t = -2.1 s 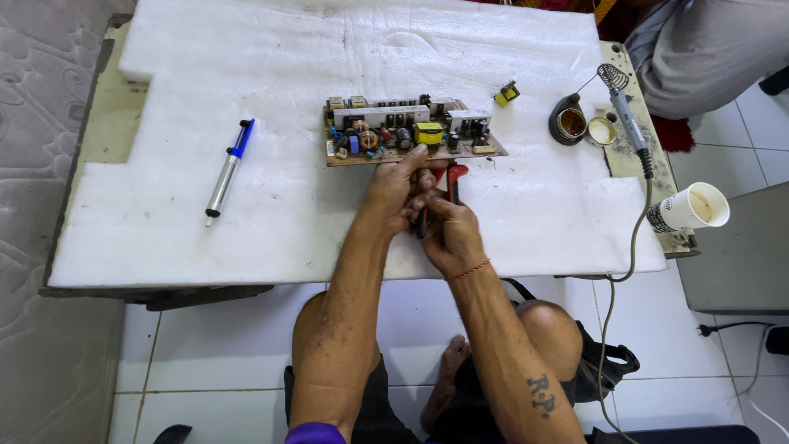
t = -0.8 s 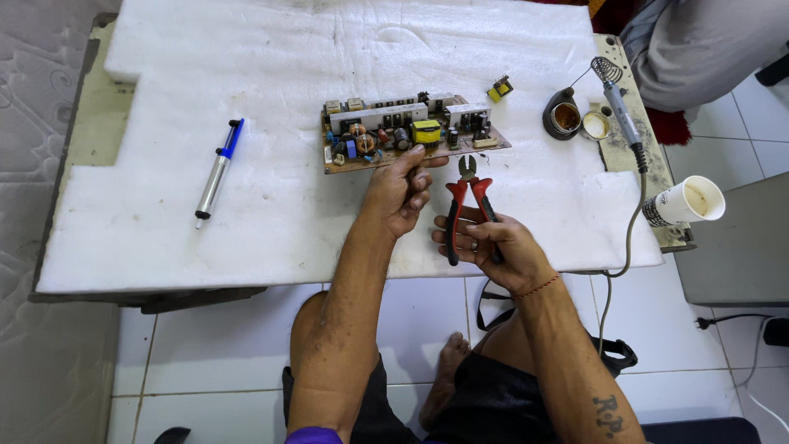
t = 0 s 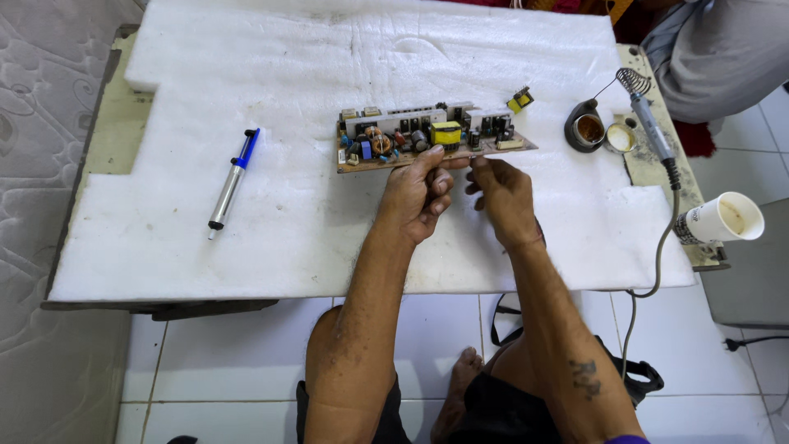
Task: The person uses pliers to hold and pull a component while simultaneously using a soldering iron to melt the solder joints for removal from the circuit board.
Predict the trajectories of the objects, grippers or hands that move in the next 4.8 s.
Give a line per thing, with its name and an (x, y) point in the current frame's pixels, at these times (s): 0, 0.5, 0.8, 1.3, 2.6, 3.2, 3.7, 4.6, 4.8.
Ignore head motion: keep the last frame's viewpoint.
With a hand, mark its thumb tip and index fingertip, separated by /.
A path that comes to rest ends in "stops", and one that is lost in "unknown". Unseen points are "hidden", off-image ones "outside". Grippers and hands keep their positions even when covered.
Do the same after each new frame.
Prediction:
left hand: (440, 149)/(461, 156) (434, 148)/(455, 155) (433, 161)/(452, 170) (434, 167)/(452, 176) (420, 170)/(441, 175) (419, 171)/(440, 176) (421, 175)/(440, 181) (423, 179)/(441, 185) (425, 181)/(442, 187)
right hand: (479, 158)/(473, 162) (475, 154)/(460, 153) (473, 163)/(465, 171) (459, 164)/(449, 180) (464, 159)/(464, 171) (471, 152)/(467, 168) (467, 174)/(466, 174) (456, 170)/(454, 180) (462, 171)/(460, 180)

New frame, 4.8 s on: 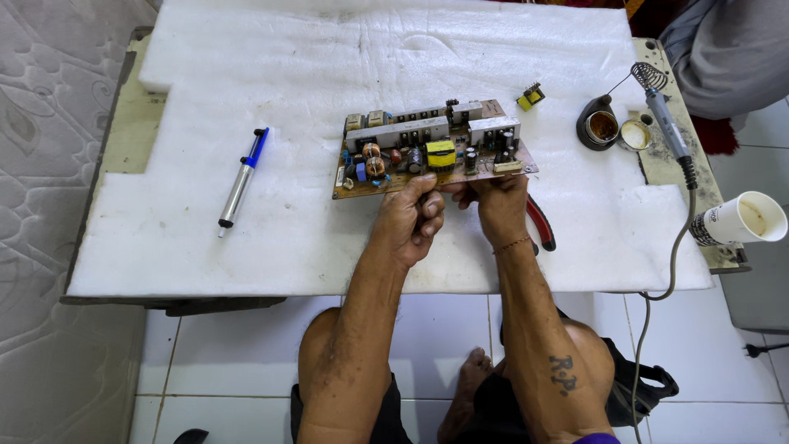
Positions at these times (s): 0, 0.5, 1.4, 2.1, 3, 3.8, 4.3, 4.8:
circuit board with yellow transformer: (433, 148) (434, 155) (433, 157) (431, 155) (433, 154) (435, 162) (430, 167) (440, 150)
red and black cutting pliers: (531, 210) (531, 210) (531, 210) (531, 210) (531, 210) (531, 210) (531, 210) (516, 205)
left hand: (431, 182)/(449, 187) (433, 184)/(451, 190) (433, 178)/(455, 185) (432, 181)/(453, 186) (429, 194)/(448, 200) (432, 197)/(450, 203) (435, 194)/(452, 200) (445, 164)/(467, 175)
right hand: (470, 171)/(468, 181) (483, 178)/(478, 199) (474, 174)/(466, 190) (480, 172)/(477, 192) (474, 182)/(466, 203) (483, 189)/(476, 206) (474, 190)/(465, 204) (508, 190)/(514, 188)

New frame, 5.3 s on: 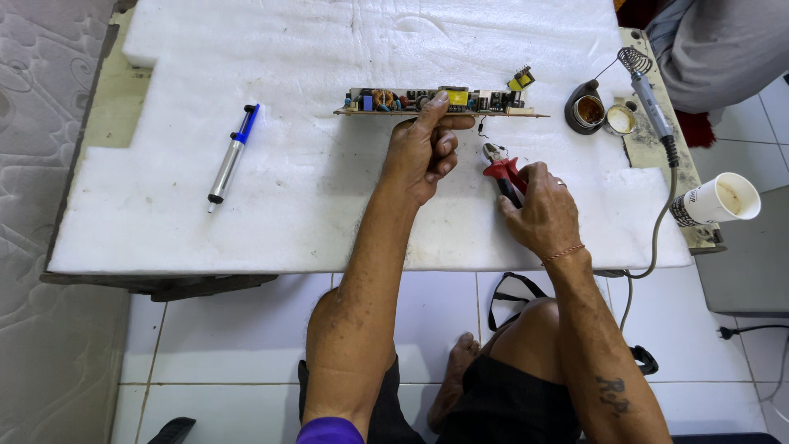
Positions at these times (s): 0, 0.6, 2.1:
red and black cutting pliers: (508, 180) (531, 161) (519, 143)
right hand: (504, 198)/(524, 177) (557, 213)/(529, 184) (549, 169)/(540, 168)

